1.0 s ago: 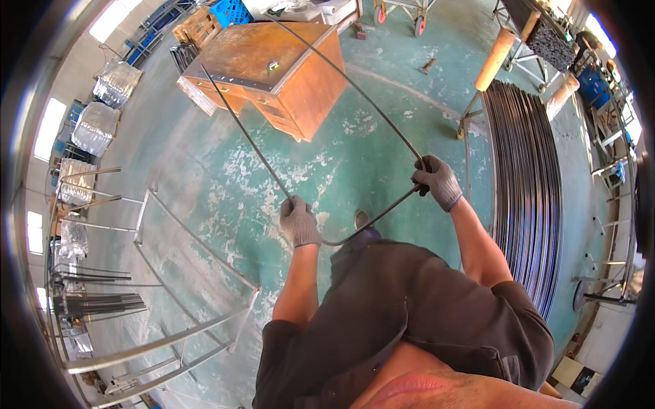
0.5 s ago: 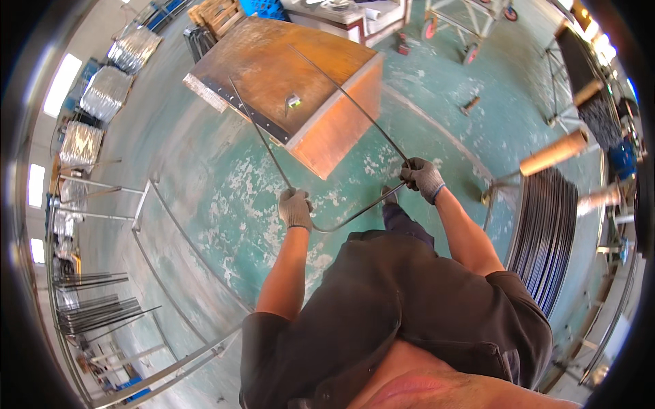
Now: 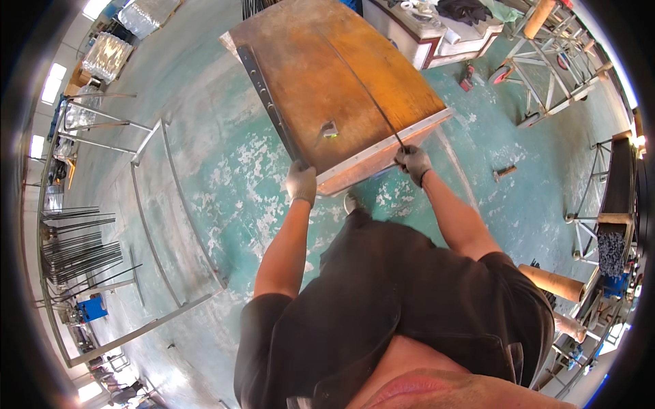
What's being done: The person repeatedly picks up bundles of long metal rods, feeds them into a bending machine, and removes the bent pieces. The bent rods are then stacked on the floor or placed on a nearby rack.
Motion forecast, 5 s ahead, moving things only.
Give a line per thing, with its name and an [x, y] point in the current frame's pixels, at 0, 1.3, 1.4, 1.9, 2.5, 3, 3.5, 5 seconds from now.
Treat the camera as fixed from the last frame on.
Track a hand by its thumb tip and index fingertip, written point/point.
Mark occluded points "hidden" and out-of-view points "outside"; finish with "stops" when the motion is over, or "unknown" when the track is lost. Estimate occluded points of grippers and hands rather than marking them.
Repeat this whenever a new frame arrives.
U-shaped bent metal rod: [358, 182] [365, 154] [365, 155] [367, 154] [366, 144] [321, 135] [352, 152] [357, 157]
left hand: [309, 169]/[305, 164] [336, 170]/[337, 171] [337, 170]/[337, 171] [337, 170]/[337, 170] [338, 139]/[337, 141] [287, 69]/[281, 57] [307, 147]/[302, 144] [345, 170]/[337, 167]
right hand: [397, 153]/[397, 155] [389, 130]/[392, 123] [390, 130]/[393, 124] [391, 130]/[396, 125] [385, 121]/[388, 118] [342, 113]/[347, 108] [384, 100]/[387, 107] [372, 149]/[375, 143]

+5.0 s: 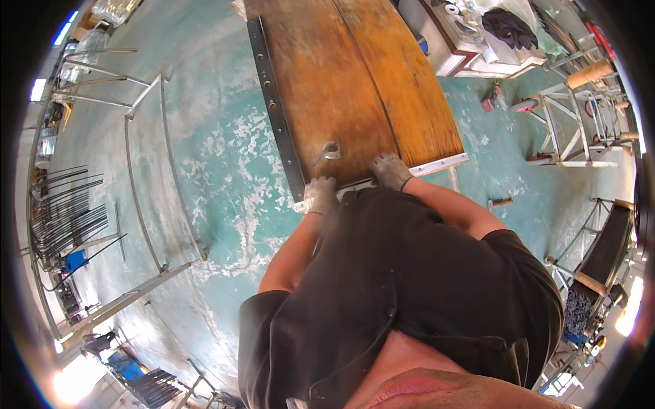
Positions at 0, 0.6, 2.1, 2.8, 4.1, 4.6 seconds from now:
U-shaped bent metal rod: [355, 183] [303, 207] [169, 396] outside hidden hidden
left hand: [340, 194]/[332, 188] [272, 222]/[269, 216] [226, 377]/[226, 375] [227, 399]/[228, 398] outside outside
right hand: [373, 177]/[378, 171] [334, 198]/[345, 190] [160, 387]/[159, 384] [161, 408]/[161, 406] [144, 402]/[142, 399] outside

